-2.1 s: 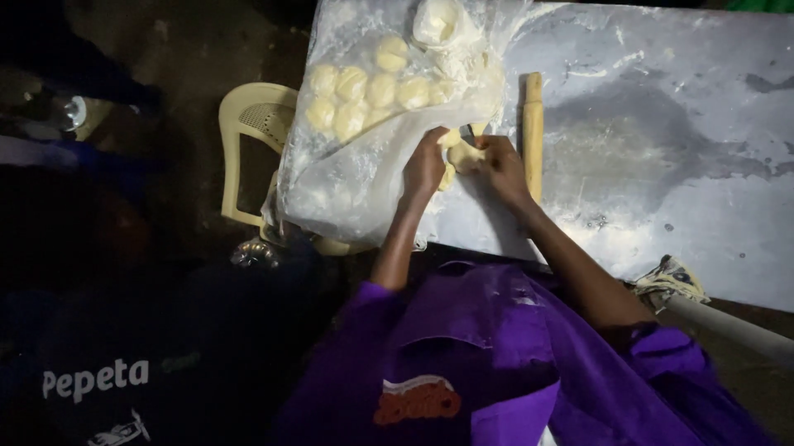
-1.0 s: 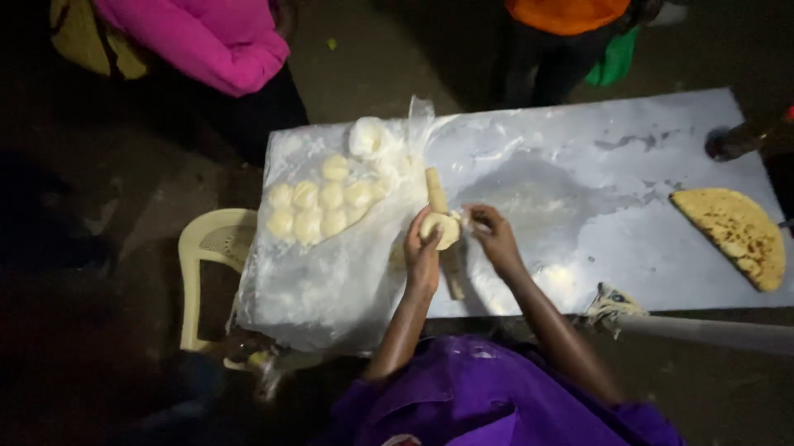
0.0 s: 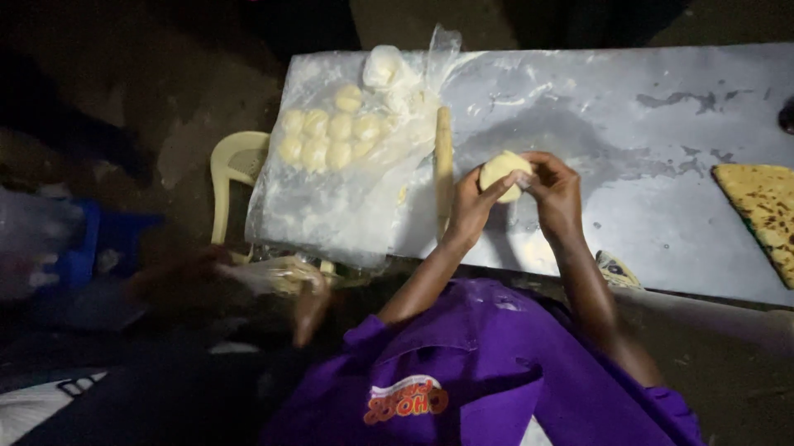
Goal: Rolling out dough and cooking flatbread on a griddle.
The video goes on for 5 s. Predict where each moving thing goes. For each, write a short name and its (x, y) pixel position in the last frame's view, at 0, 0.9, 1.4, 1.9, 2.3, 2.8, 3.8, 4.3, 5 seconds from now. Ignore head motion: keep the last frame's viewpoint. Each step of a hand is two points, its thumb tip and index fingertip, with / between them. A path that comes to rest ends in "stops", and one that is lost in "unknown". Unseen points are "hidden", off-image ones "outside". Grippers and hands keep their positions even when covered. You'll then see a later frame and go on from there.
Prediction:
piece of dough: (505, 176) (515, 189) (508, 188) (509, 190) (511, 183) (501, 166) (505, 174) (497, 179) (491, 182)
left hand: (508, 176)/(500, 154) (509, 175)/(514, 161) (514, 182)/(509, 167) (510, 184)/(506, 166) (511, 181)/(503, 159) (510, 172)/(503, 150) (513, 173)/(506, 148) (500, 174)/(486, 152) (498, 177)/(487, 160)
right hand: (515, 173)/(518, 159) (526, 186)/(530, 168) (524, 195)/(531, 179) (526, 194)/(529, 182) (526, 186)/(528, 172) (526, 178)/(528, 165) (528, 172)/(531, 162) (515, 183)/(515, 168) (512, 181)/(512, 169)

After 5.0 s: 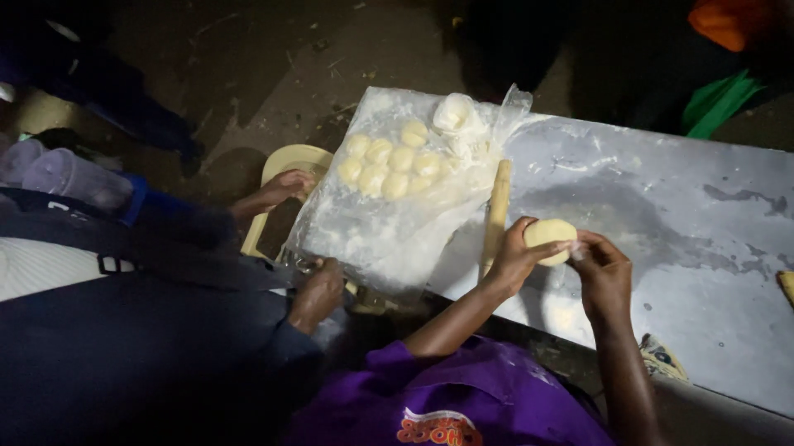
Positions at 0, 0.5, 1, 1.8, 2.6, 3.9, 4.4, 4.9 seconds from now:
piece of dough: (550, 242) (551, 236) (561, 244) (548, 240) (518, 246) (496, 225) (457, 205) (425, 190)
left hand: (559, 239)/(548, 220) (559, 231)/(553, 206) (541, 226)/(555, 227) (567, 229)/(568, 212) (531, 242)/(540, 227) (507, 227)/(523, 212) unknown
right hand: (573, 246)/(574, 234) (574, 241)/(580, 230) (576, 245)/(581, 232) (555, 259)/(558, 238) (532, 253)/(531, 244) (511, 235)/(506, 230) (453, 222)/(458, 216) (468, 220)/(472, 208)

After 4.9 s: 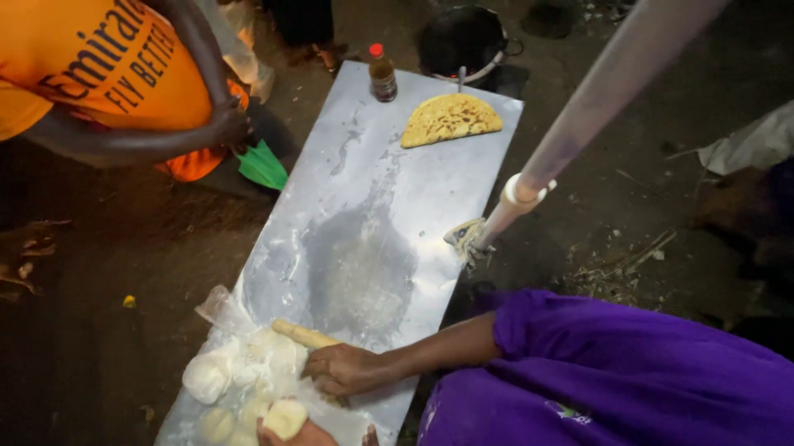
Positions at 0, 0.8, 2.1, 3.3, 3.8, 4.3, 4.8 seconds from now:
piece of dough: (285, 419) (338, 305) stops
left hand: (272, 426)/(264, 403) (340, 311)/(320, 310) (340, 312)/(332, 300) (344, 310)/(324, 305) (332, 311)/(319, 303) (343, 310)/(325, 302) (339, 309)/(320, 300)
right hand: (323, 388)/(311, 381) (349, 307)/(338, 288) (350, 304)/(343, 287) (351, 309)/(343, 293) (347, 306)/(344, 292) (352, 307)/(343, 290) (352, 298)/(348, 288)

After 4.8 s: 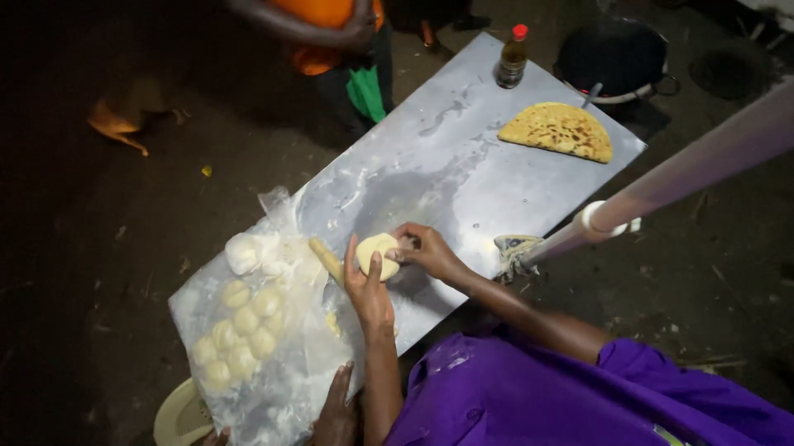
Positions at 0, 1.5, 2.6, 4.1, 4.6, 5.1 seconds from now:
piece of dough: (377, 256) (384, 262) (370, 356) (409, 232) (395, 233) (390, 230)
left hand: (376, 254)/(364, 239) (384, 260)/(375, 245) (232, 419)/(245, 416) (373, 262)/(381, 249) (359, 305)/(368, 290) (354, 313)/(363, 300)
right hand: (391, 252)/(391, 242) (391, 247)/(385, 236) (256, 257)/(259, 255) (406, 245)/(399, 224) (397, 234)/(391, 219) (391, 263)/(382, 235)

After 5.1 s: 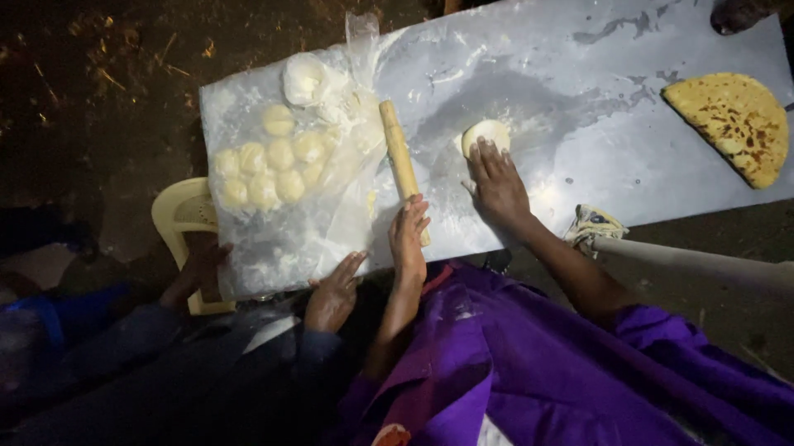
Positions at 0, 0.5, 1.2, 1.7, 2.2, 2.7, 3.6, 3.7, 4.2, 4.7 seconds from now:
piece of dough: (486, 140) (476, 141) (466, 156) (460, 137) (474, 139) (465, 142) (474, 163) (481, 129) (466, 173) (476, 159)
wooden rolling pin: (404, 172) (404, 172) (404, 172) (404, 172) (404, 172) (404, 172) (407, 180) (406, 182) (412, 177) (451, 185)
left hand: (406, 207)/(416, 196) (412, 199)/(424, 189) (418, 197)/(428, 188) (415, 203)/(429, 196) (413, 207)/(425, 200) (416, 201)/(428, 194) (424, 200)/(400, 188) (424, 200)/(401, 189) (419, 206)/(404, 193) (433, 205)/(432, 179)
right hand: (466, 175)/(474, 141) (482, 141)/(485, 117) (453, 184)/(468, 144) (464, 150)/(467, 118) (467, 173)/(468, 143) (478, 146)/(484, 121) (492, 152)/(486, 138) (497, 137)/(490, 123) (468, 202)/(462, 169) (491, 190)/(491, 159)

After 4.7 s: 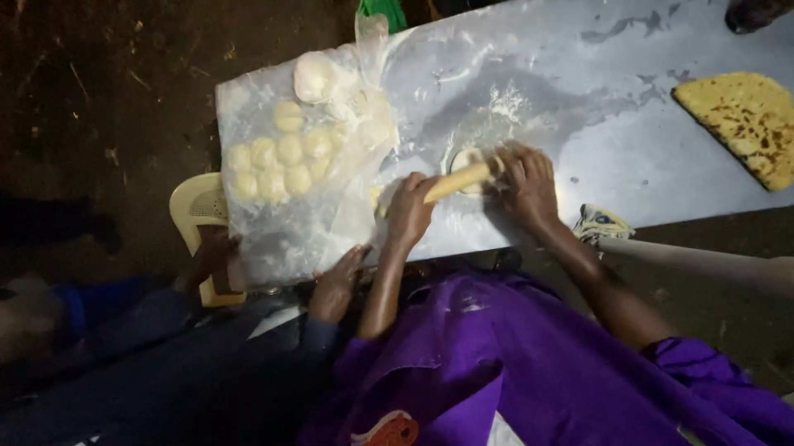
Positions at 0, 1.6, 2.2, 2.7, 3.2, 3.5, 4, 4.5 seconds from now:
wooden rolling pin: (452, 182) (483, 119) (482, 157) (493, 185) (489, 114) (498, 197) (498, 187) (484, 235)
right hand: (492, 189)/(493, 158) (510, 88)/(531, 61) (505, 134)/(529, 105) (518, 184)/(543, 160) (508, 90)/(523, 74) (524, 198)/(546, 172) (525, 201)/(540, 169) (549, 227)/(548, 217)

